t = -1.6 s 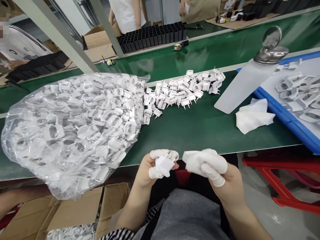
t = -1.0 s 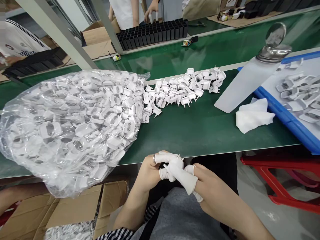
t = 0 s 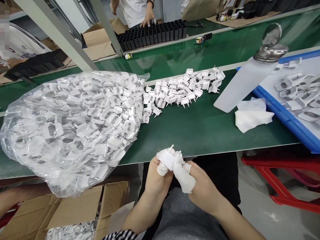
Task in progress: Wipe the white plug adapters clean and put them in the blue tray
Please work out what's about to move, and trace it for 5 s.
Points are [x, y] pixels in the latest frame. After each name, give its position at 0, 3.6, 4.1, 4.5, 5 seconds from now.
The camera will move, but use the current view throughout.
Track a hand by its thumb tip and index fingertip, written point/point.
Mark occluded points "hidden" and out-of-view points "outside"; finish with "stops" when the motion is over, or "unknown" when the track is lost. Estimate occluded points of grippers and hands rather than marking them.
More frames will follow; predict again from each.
white wiping cloth: [184, 176] hidden hidden hidden [183, 159]
white plug adapter: [167, 159] hidden hidden [172, 154] [172, 155]

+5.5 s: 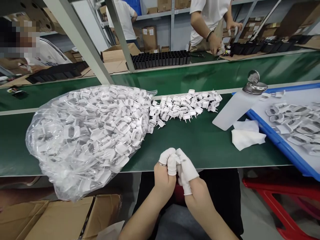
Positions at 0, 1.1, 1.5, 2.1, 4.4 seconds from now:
white wiping cloth: [186, 167] [192, 166] [185, 171] [190, 167] [248, 133]
white plug adapter: [177, 160] [174, 166] [175, 172] [179, 158] hidden
left hand: [172, 158]/[177, 150] [174, 156]/[179, 166] [178, 165]/[175, 173] [173, 149]/[180, 157] [163, 127]/[167, 127]
right hand: [185, 175]/[173, 175] [189, 173]/[185, 185] [179, 177]/[178, 184] [186, 171]/[181, 176] [237, 138]/[231, 136]

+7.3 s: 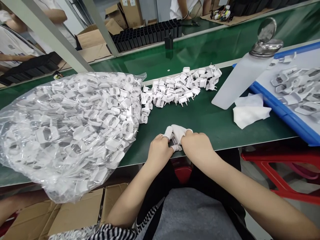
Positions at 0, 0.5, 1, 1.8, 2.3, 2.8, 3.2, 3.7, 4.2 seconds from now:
white wiping cloth: [179, 132] [181, 133] [205, 150] [201, 168] [193, 175] [197, 180] [216, 171] [217, 175] [212, 170]
white plug adapter: [174, 141] [175, 140] [178, 140] [177, 153] [181, 156] [181, 160] [178, 161] [178, 162] [183, 169]
left hand: [172, 144]/[170, 143] [173, 145]/[171, 137] [177, 146]/[175, 132] [186, 165]/[176, 144] [182, 162]/[178, 149] [183, 166]/[177, 153] [187, 171]/[173, 152] [186, 172]/[173, 153] [192, 185]/[181, 157]
right hand: [190, 141]/[187, 145] [191, 142]/[188, 147] [224, 169]/[206, 166] [198, 179]/[186, 183] [203, 191]/[190, 195] [189, 194]/[174, 176] [199, 171]/[192, 177] [211, 178]/[203, 172] [208, 173]/[196, 166]

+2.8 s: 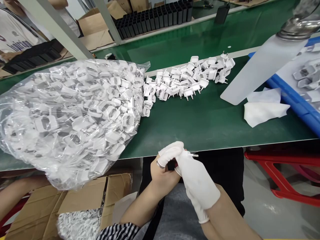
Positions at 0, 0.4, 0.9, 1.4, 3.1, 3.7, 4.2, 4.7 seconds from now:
white wiping cloth: [199, 179] [220, 171] [221, 175] [217, 170] [229, 189] [211, 190] [212, 193] [214, 169]
white plug adapter: [183, 157] [180, 158] [180, 159] [184, 166] [187, 178] [187, 178] [189, 175] [188, 181]
left hand: [185, 163]/[179, 150] [188, 168]/[175, 149] [188, 169]/[175, 149] [193, 184]/[184, 154] [196, 201]/[193, 166] [193, 205]/[194, 164] [197, 201]/[192, 161] [187, 204]/[195, 167]
right hand: [189, 192]/[174, 173] [201, 170]/[194, 174] [214, 177]/[206, 170] [211, 172]/[199, 165] [218, 181]/[203, 184] [224, 185]/[215, 184] [206, 197]/[189, 187] [215, 178]/[207, 167]

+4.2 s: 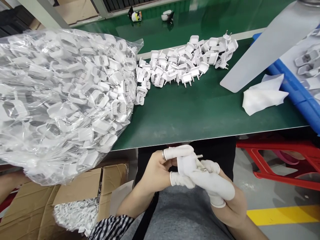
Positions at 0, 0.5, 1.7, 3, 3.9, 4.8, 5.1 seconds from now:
white wiping cloth: [210, 181] [214, 158] [214, 178] hidden [185, 163] [179, 152] [182, 150]
white plug adapter: [187, 165] [186, 171] [181, 165] [176, 151] [173, 152] [168, 149] [170, 152]
left hand: [195, 191]/[190, 151] [185, 195]/[193, 157] [180, 182]/[185, 150] [184, 164]/[168, 144] [177, 164]/[167, 144] [162, 151]/[170, 141] [164, 146]/[172, 149]
right hand: [204, 185]/[187, 177] [214, 167]/[206, 156] [210, 183]/[193, 170] unknown

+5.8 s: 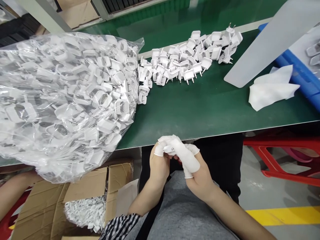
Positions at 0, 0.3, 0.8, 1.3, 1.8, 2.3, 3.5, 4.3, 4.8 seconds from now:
white wiping cloth: [184, 153] [184, 143] [218, 140] outside hidden [306, 79] outside outside outside
white plug adapter: [170, 148] [177, 149] [184, 140] hidden hidden hidden hidden hidden hidden
white plug adapter: hidden hidden hidden hidden hidden [203, 94] [179, 121] [175, 106] [175, 106]
left hand: [167, 139]/[172, 148] [172, 141]/[175, 150] [178, 132]/[180, 137] [245, 124]/[239, 119] [182, 81]/[182, 76] [203, 91]/[198, 98] [180, 120]/[178, 127] unknown
right hand: [185, 160]/[172, 147] [187, 155]/[171, 138] [223, 146]/[217, 155] outside unknown

